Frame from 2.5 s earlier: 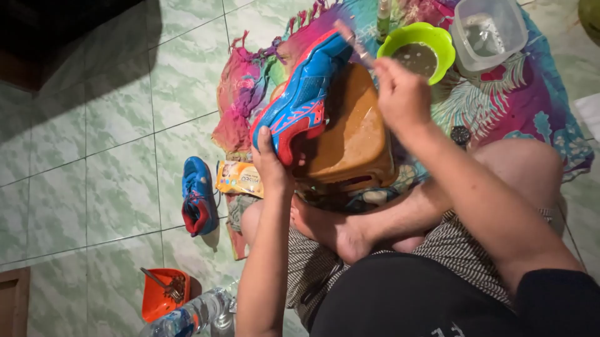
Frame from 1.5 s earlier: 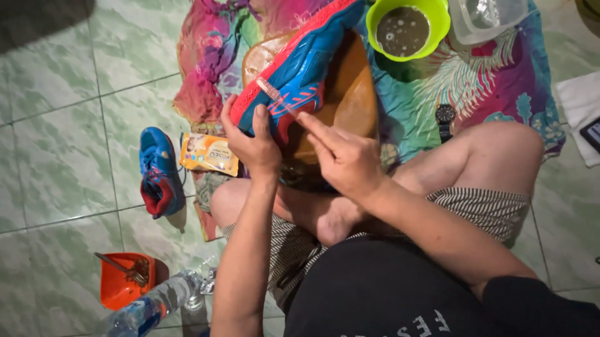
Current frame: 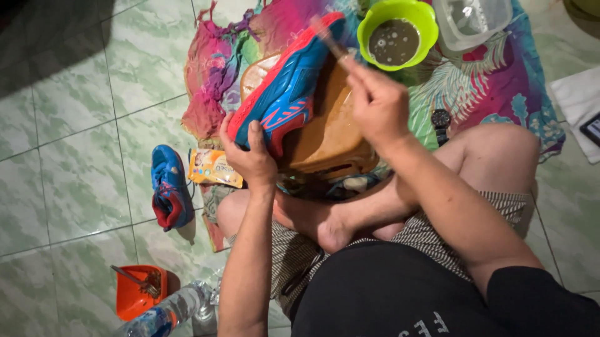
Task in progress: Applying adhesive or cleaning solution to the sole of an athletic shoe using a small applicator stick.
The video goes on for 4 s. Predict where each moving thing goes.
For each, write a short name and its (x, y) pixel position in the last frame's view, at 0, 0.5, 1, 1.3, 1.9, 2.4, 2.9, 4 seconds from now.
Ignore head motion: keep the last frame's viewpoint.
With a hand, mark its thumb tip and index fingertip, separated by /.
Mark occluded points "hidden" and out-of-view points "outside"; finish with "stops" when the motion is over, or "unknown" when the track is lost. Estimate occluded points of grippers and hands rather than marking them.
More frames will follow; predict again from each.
blue and red athletic shoe: (286, 84) (279, 80) (280, 77) (273, 79) (288, 64) (285, 70) stops
pink toothbrush: (334, 47) (357, 38) (292, 97) (334, 48) (399, 79) (402, 72) (415, 62) (410, 69)
left hand: (252, 122)/(230, 115) (236, 120)/(236, 117) (245, 112)/(230, 113) (233, 109)/(235, 114) (208, 59)/(243, 95) (189, 129)/(187, 125) (195, 188)/(215, 168) (196, 183)/(214, 164)
right hand: (352, 77)/(347, 60) (365, 63)/(365, 45) (310, 118)/(298, 105) (352, 79)/(346, 63) (419, 106)/(414, 88) (421, 85)/(419, 86) (422, 76)/(418, 77) (430, 87)/(425, 91)

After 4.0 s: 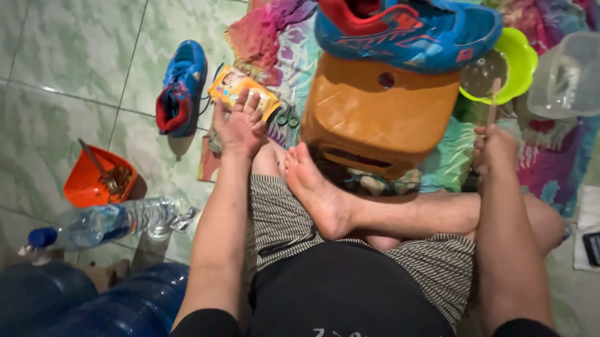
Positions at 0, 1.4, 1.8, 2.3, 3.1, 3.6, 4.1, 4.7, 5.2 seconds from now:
blue shoelace: hidden (383, 196) (397, 250) (560, 270) (412, 117) (446, 166) (524, 135) (359, 121) (398, 133)
left hand: (219, 99)/(247, 89) (386, 201)/(384, 201) (371, 307)/(363, 273) outside/(540, 238) (146, 67)/(164, 82) (284, 167)/(284, 118) (297, 164)/(294, 177) (224, 131)/(212, 120) (400, 117)/(406, 114)
right hand: (487, 130)/(480, 131) (487, 115)/(474, 120) (485, 115)/(467, 122) (517, 118)/(513, 126) outside outside outside (478, 129)/(469, 128) (532, 68)/(523, 90)

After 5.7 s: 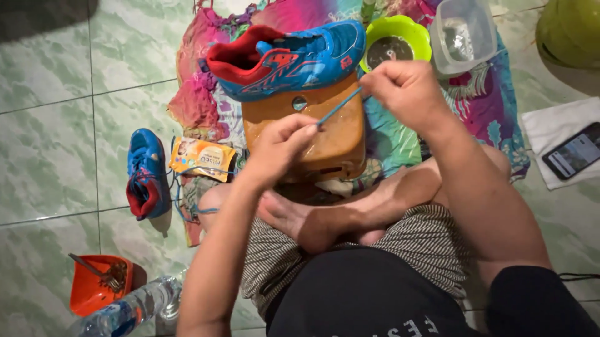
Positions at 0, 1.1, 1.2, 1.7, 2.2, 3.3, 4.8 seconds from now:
pink toothbrush: (392, 57) (392, 57) (392, 57) (392, 57) (399, 74) (321, 129) (322, 124)
blue shoelace: (323, 121) (308, 117) (306, 116) (311, 112) (310, 125) (309, 124) (315, 117)
left hand: (313, 125)/(320, 118) (294, 121)/(295, 121) (292, 121)/(293, 122) (292, 121)/(295, 122) (298, 132)/(297, 131) (299, 131)/(298, 129) (305, 133)/(302, 133)
right hand: (365, 79)/(361, 93) (346, 133)/(352, 123) (346, 132)/(349, 124) (379, 98)/(388, 104) (404, 90)/(406, 78) (349, 150)/(341, 133) (357, 146)/(345, 130)

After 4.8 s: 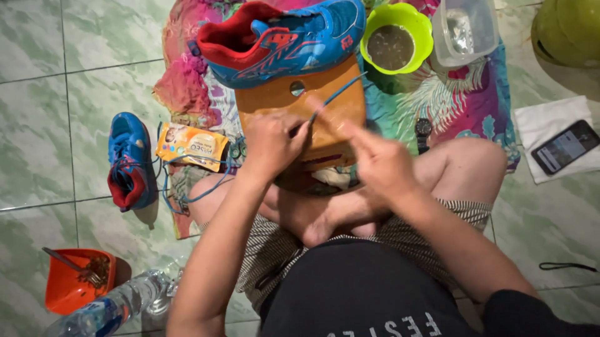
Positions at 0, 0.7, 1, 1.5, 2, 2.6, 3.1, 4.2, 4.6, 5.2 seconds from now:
pink toothbrush: (332, 118) (343, 114) (368, 99) (401, 71) (417, 68) (330, 127) (352, 109) (355, 111) (358, 111) (408, 72)
blue shoelace: (319, 110) (313, 114) (305, 115) (306, 120) (315, 110) (316, 116) (313, 117) (313, 122) (302, 121) (303, 119)
left hand: (308, 127)/(304, 127) (300, 129)/(300, 126) (290, 131)/(289, 125) (287, 133)/(288, 126) (304, 118)/(304, 115) (302, 128)/(299, 126) (302, 125)/(296, 125) (302, 132)/(298, 130) (287, 131)/(285, 129) (286, 129)/(283, 127)
right hand: (362, 141)/(350, 124) (364, 143)/(354, 126) (386, 126)/(379, 106) (404, 77)/(404, 75) (421, 75)/(422, 68) (358, 145)/(348, 135) (374, 137)/(365, 127) (374, 139)/(365, 129) (380, 137)/(370, 127) (419, 86)/(415, 79)

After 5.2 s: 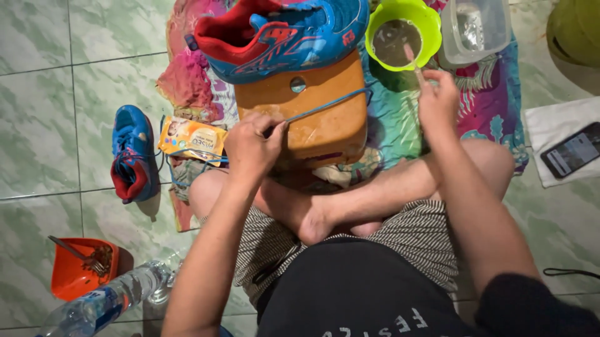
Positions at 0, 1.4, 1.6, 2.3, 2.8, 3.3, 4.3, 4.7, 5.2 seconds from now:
pink toothbrush: (415, 67) (373, 101) (329, 122) (331, 119) (348, 108) (359, 101) (330, 127) (332, 121) (370, 105)
blue shoelace: (304, 115) (314, 111) (319, 107) (316, 110) (314, 109) (316, 108) (326, 100) (327, 101) (318, 111)
left hand: (286, 125)/(282, 123) (300, 120)/(297, 120) (304, 121)/(301, 121) (301, 120)/(297, 121) (301, 121)/(295, 124) (304, 119)/(299, 120) (304, 117)/(298, 118) (308, 120)/(303, 119) (298, 122)/(294, 124)
right hand: (426, 83)/(422, 75) (386, 130)/(382, 121) (358, 143)/(354, 137) (356, 144)/(350, 138) (371, 137)/(366, 129) (376, 133)/(369, 127) (358, 145)/(352, 140) (360, 143)/(354, 136) (390, 132)/(383, 123)

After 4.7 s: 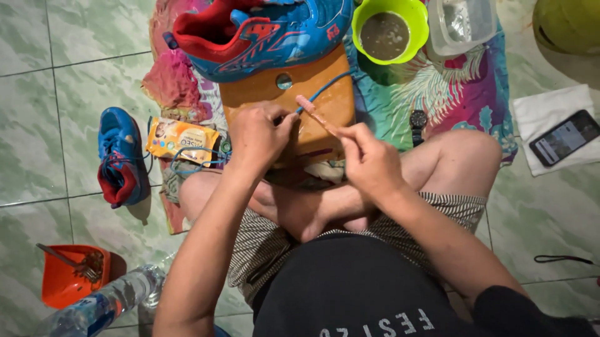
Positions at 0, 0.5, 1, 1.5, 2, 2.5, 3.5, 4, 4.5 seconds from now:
pink toothbrush: (319, 118) (356, 100) (318, 123) (317, 117) (319, 120) (412, 61) (420, 43) (351, 88) (355, 88)
blue shoelace: (313, 97) (305, 108) (316, 98) (315, 99) (315, 96) (309, 96) (303, 92) (303, 101) (315, 91)
left hand: (295, 118)/(290, 117) (285, 120)/(281, 122) (289, 115)/(288, 119) (287, 120)/(284, 123) (279, 121)/(277, 124) (271, 122)/(269, 126) (274, 111)/(272, 126) (272, 118)/(275, 123) (289, 107)/(289, 116)
right hand: (348, 139)/(341, 132) (377, 128)/(370, 119) (347, 142)/(341, 136) (345, 141)/(340, 135) (345, 141)/(338, 135) (420, 71)/(420, 66) (430, 72)/(427, 59) (371, 112)/(366, 100) (371, 115)/(365, 105)

